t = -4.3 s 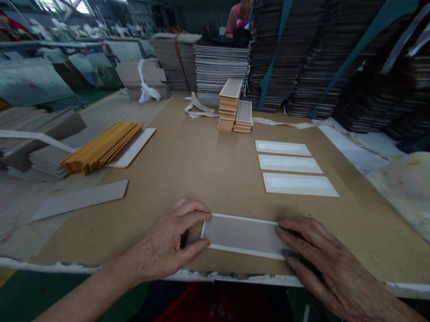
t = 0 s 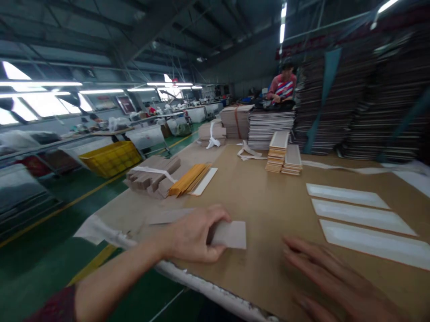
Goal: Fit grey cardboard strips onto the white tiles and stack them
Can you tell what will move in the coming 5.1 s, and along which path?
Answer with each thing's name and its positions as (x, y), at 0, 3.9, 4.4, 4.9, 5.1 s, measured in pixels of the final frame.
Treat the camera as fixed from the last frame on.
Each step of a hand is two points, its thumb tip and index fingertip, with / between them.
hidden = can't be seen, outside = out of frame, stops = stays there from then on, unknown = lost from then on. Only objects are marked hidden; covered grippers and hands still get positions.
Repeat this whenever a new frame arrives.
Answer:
grey cardboard strip: (218, 233) (307, 284) (311, 281) (314, 279) (315, 279)
white rectangular tile: (373, 243) (308, 287) (311, 282) (314, 281) (314, 281)
left hand: (218, 249)/(228, 228) (268, 288)/(272, 257) (263, 277)/(273, 257) stops

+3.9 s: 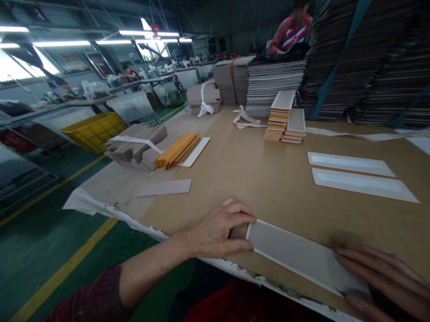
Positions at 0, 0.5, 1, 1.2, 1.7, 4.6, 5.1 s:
grey cardboard strip: (300, 257) (300, 252) (300, 251) (301, 251) (299, 248) (296, 116) (296, 119)
white rectangular tile: (300, 259) (301, 253) (303, 251) (303, 251) (301, 248) (296, 118) (296, 120)
left hand: (256, 253)/(262, 225) (252, 243)/(263, 225) (253, 241)/(263, 228) (253, 240)/(263, 227) (251, 239)/(263, 227) (164, 199)/(169, 186) (171, 199)/(179, 185)

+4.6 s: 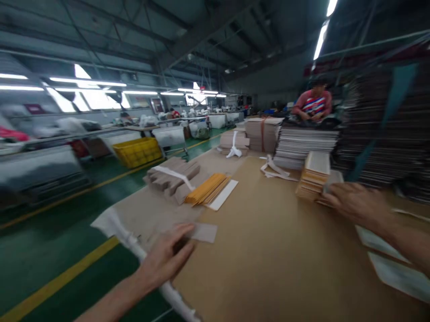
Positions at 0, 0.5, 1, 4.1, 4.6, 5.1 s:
grey cardboard strip: (198, 233) (193, 235) (192, 237) outside outside outside
white rectangular tile: (402, 278) (402, 278) (402, 278) (402, 278) outside outside
left hand: (188, 246)/(194, 231) (193, 246)/(202, 230) (192, 244)/(202, 229) outside/(323, 306) outside/(326, 313) outside/(326, 319)

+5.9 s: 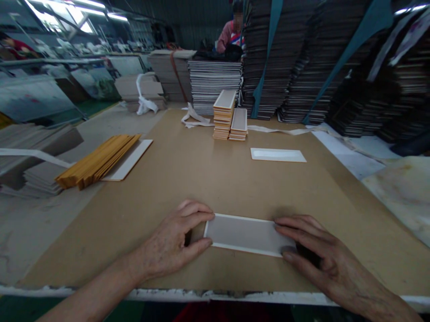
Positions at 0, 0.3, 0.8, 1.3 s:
left hand: (209, 238)/(218, 221) (209, 238)/(218, 221) (208, 240)/(217, 222) (220, 260)/(235, 241)
right hand: (288, 252)/(275, 232) (288, 252)/(274, 233) (283, 256)/(274, 233) (314, 250)/(294, 224)

